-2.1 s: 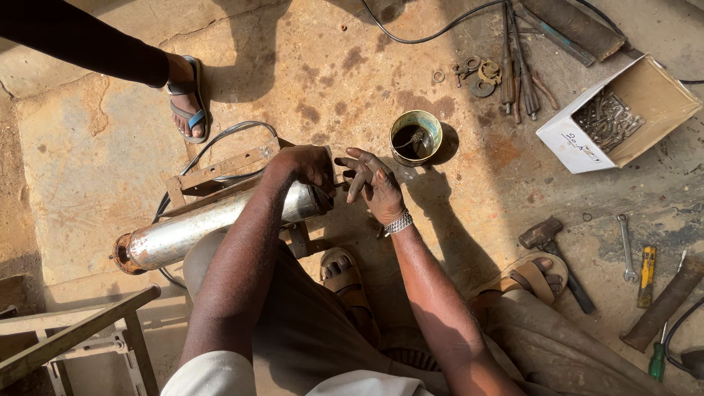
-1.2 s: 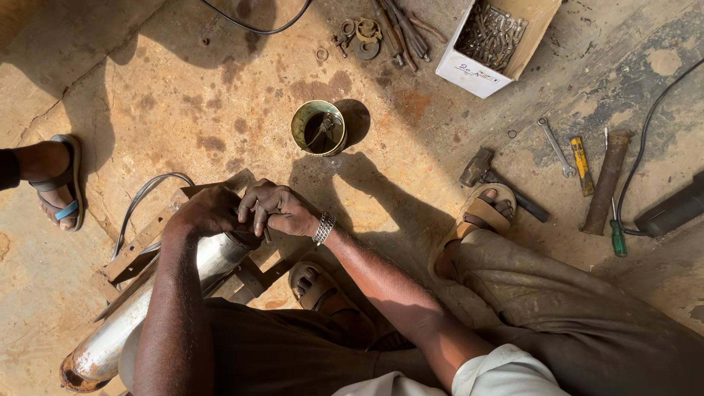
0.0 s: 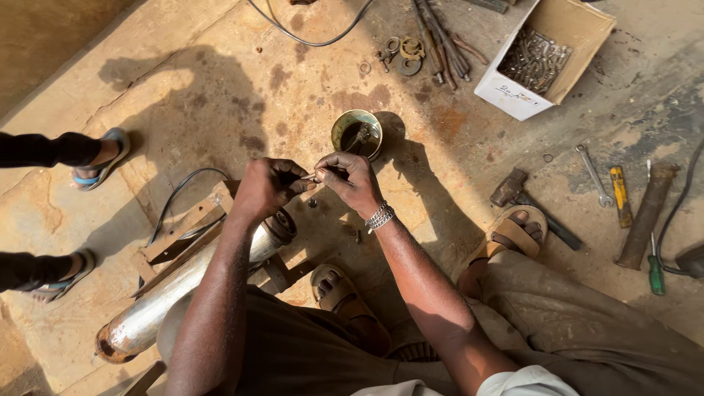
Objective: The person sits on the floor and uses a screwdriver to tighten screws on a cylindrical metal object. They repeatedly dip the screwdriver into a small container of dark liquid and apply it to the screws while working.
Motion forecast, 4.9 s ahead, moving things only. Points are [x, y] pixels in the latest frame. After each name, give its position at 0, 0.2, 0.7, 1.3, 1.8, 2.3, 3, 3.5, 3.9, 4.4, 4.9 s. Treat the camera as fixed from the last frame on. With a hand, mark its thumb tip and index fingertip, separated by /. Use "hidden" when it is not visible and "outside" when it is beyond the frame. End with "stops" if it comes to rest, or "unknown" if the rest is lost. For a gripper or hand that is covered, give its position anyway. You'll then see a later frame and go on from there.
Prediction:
thin metal rod: [311, 177] [441, 91] [421, 159] [353, 215] [347, 154] [334, 153] [346, 143] [342, 145] [339, 139] [345, 147] [353, 130]
small metal threaded fitting: [357, 235] [357, 235] [357, 235] [342, 219] [309, 153] [315, 152] [311, 147] [310, 144] [308, 141] hidden hidden
left hand: [293, 186]/[285, 176] [299, 176]/[292, 169] [301, 170]/[295, 160] [312, 180]/[309, 166] [310, 140]/[312, 141] [305, 138]/[310, 143] [303, 137]/[306, 140] [303, 136]/[299, 139] [311, 134]/[310, 134] [336, 138]/[331, 132] [347, 124]/[348, 113]
right hand: [322, 166]/[320, 160] [448, 92]/[451, 88] [410, 164]/[414, 163] [345, 221]/[343, 211] [344, 154]/[338, 146] [333, 157]/[336, 149] [376, 137]/[376, 126] [370, 144]/[373, 140] [368, 138]/[373, 134] [361, 148]/[349, 136] [364, 135]/[352, 122]

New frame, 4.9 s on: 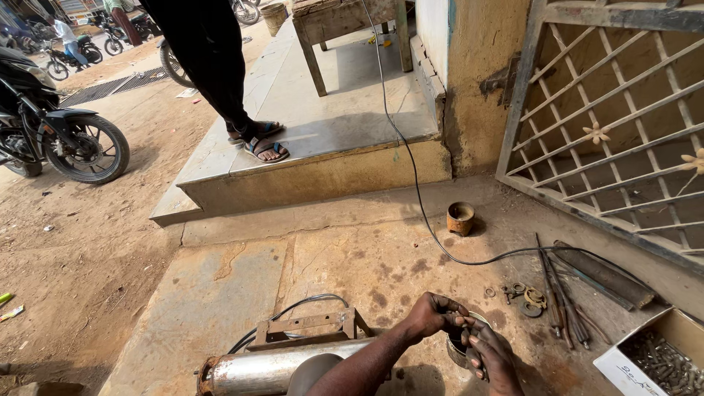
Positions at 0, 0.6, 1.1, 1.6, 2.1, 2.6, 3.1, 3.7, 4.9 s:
thin metal rod: [466, 328] [495, 323] [512, 337] [488, 354] [486, 362] [482, 361] [478, 365] [479, 363] [435, 358]
small oily brush with thin handle: [467, 337] [467, 337] [467, 337] [467, 337] [462, 345] [457, 326] [460, 334] [461, 337] hidden
left hand: [466, 318]/[469, 312] [490, 324]/[498, 309] [464, 333]/[459, 316] [447, 347]/[441, 333] [451, 348]/[442, 360] [434, 332]/[426, 331] [437, 336]/[433, 336] [437, 334]/[435, 335] [440, 318]/[435, 307]
right hand: [473, 339]/[465, 323] [497, 330]/[497, 324] [513, 342]/[514, 335] [487, 355]/[491, 350] [486, 367]/[492, 363] [482, 368]/[488, 364] [476, 366]/[483, 363] [477, 364]/[483, 362] [432, 362]/[436, 355]

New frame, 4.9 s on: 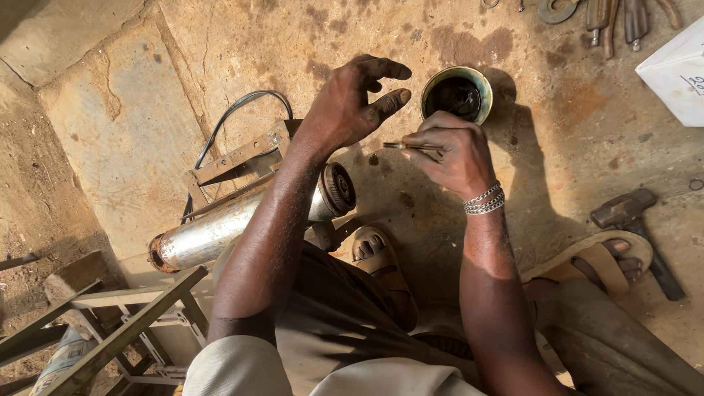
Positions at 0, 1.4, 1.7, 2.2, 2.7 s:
thin metal rod: [409, 146] [371, 172] [367, 170] [373, 169] hidden
left hand: [407, 99]/[400, 77] [394, 119]/[384, 89] [401, 121]/[390, 93] [382, 136]/[375, 128] [359, 158]/[351, 148]
right hand: [405, 153]/[410, 142] [372, 181]/[373, 161] [367, 181]/[363, 168] [378, 160]/[379, 126] [378, 136]/[376, 109]

